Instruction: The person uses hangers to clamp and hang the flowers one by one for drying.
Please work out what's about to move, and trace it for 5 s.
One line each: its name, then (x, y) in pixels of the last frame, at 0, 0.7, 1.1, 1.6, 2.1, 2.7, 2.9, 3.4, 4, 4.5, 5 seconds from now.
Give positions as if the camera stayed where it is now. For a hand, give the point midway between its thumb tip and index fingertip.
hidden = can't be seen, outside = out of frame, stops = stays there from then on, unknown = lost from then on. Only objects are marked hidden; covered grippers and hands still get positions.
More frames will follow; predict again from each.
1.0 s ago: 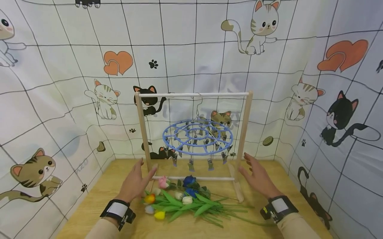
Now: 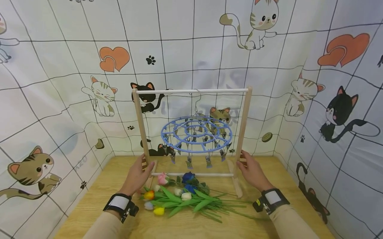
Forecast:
wooden rack with white bars: (192, 91) (194, 92) (195, 93) (196, 95) (197, 95) stops
blue round clip hanger: (197, 134) (198, 137) (200, 137) (201, 140) (202, 141) (202, 144) stops
left hand: (152, 158) (152, 162) (151, 163) (150, 165) (151, 167) (150, 169) (151, 170) (151, 171) (150, 180) (157, 186) (174, 190)
right hand: (241, 156) (241, 159) (242, 163) (244, 163) (245, 165) (247, 167) (248, 168) (248, 170) (243, 191) (231, 211) (232, 209)

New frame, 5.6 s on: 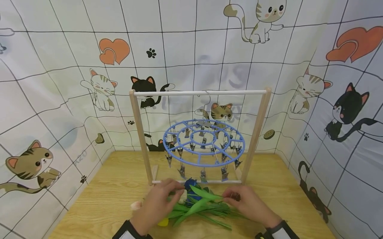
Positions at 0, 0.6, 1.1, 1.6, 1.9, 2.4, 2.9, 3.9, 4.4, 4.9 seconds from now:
white tulip: hidden hidden hidden hidden hidden (190, 195) (195, 202) (202, 197) (205, 193) (209, 197)
left hand: (186, 191) (201, 199) (204, 205) (198, 201) (195, 200) (194, 194) (196, 187) (200, 184) (202, 184) (205, 185)
right hand: (225, 200) (213, 203) (207, 204) (213, 201) (223, 191) (230, 174) (220, 176) (216, 177) stops

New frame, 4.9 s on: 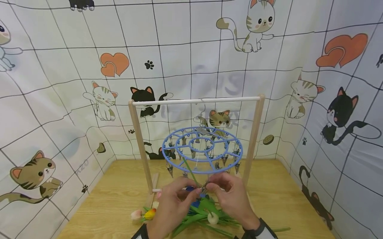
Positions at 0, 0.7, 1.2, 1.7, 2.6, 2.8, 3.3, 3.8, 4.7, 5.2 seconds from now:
white tulip: (206, 202) (196, 196) (191, 193) (190, 191) (205, 191) (208, 189) (216, 184) (220, 170) stops
left hand: (202, 190) (200, 191) (197, 192) (193, 196) (202, 215) (203, 220) (202, 220) (200, 214) (199, 207) (205, 207)
right hand: (211, 183) (208, 183) (209, 183) (214, 183) (226, 178) (229, 177) (237, 181) (227, 206) (221, 207) (223, 198)

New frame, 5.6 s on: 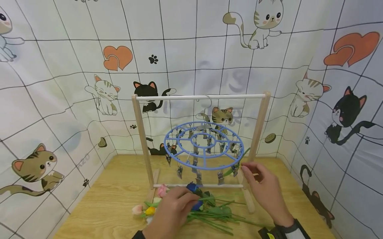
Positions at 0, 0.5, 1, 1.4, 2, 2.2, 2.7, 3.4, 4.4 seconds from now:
white tulip: (194, 200) (194, 193) (194, 193) (191, 196) (197, 200) (198, 199) (204, 198) (208, 202) (212, 199)
left hand: (201, 202) (202, 198) (203, 193) (200, 188) (199, 185) (199, 185) (202, 186) (207, 184) (206, 190)
right hand: (245, 168) (235, 168) (234, 171) (231, 173) (227, 177) (225, 179) (220, 180) (215, 182) (216, 181)

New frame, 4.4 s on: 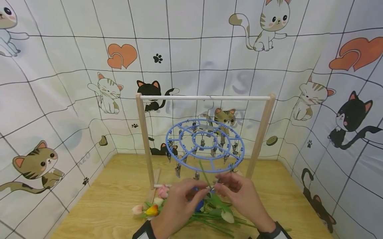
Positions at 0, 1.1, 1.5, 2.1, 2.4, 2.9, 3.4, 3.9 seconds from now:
white tulip: (217, 200) (238, 183) (239, 178) (239, 173) (243, 171) stops
orange tulip: (154, 210) (154, 210) (154, 210) (154, 210) (154, 210) (182, 205) (187, 204) (191, 198)
left hand: (210, 191) (199, 216) (199, 219) (199, 220) (201, 215) (202, 206) (207, 202) (210, 197)
right hand: (220, 182) (233, 175) (235, 173) (241, 175) (244, 182) (242, 192) (233, 197) (224, 188)

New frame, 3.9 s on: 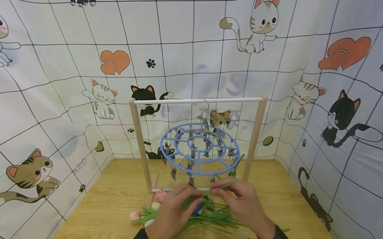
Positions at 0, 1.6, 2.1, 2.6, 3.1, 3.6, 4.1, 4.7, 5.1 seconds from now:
orange tulip: (183, 201) (196, 201) (200, 204) (202, 204) (204, 204) (206, 204) (208, 203) (222, 199) (226, 192)
left hand: (204, 199) (187, 186) (191, 189) unknown
right hand: (217, 191) (213, 183) (213, 183) (214, 185) (212, 187) (212, 189) (212, 187) (218, 185) (222, 180)

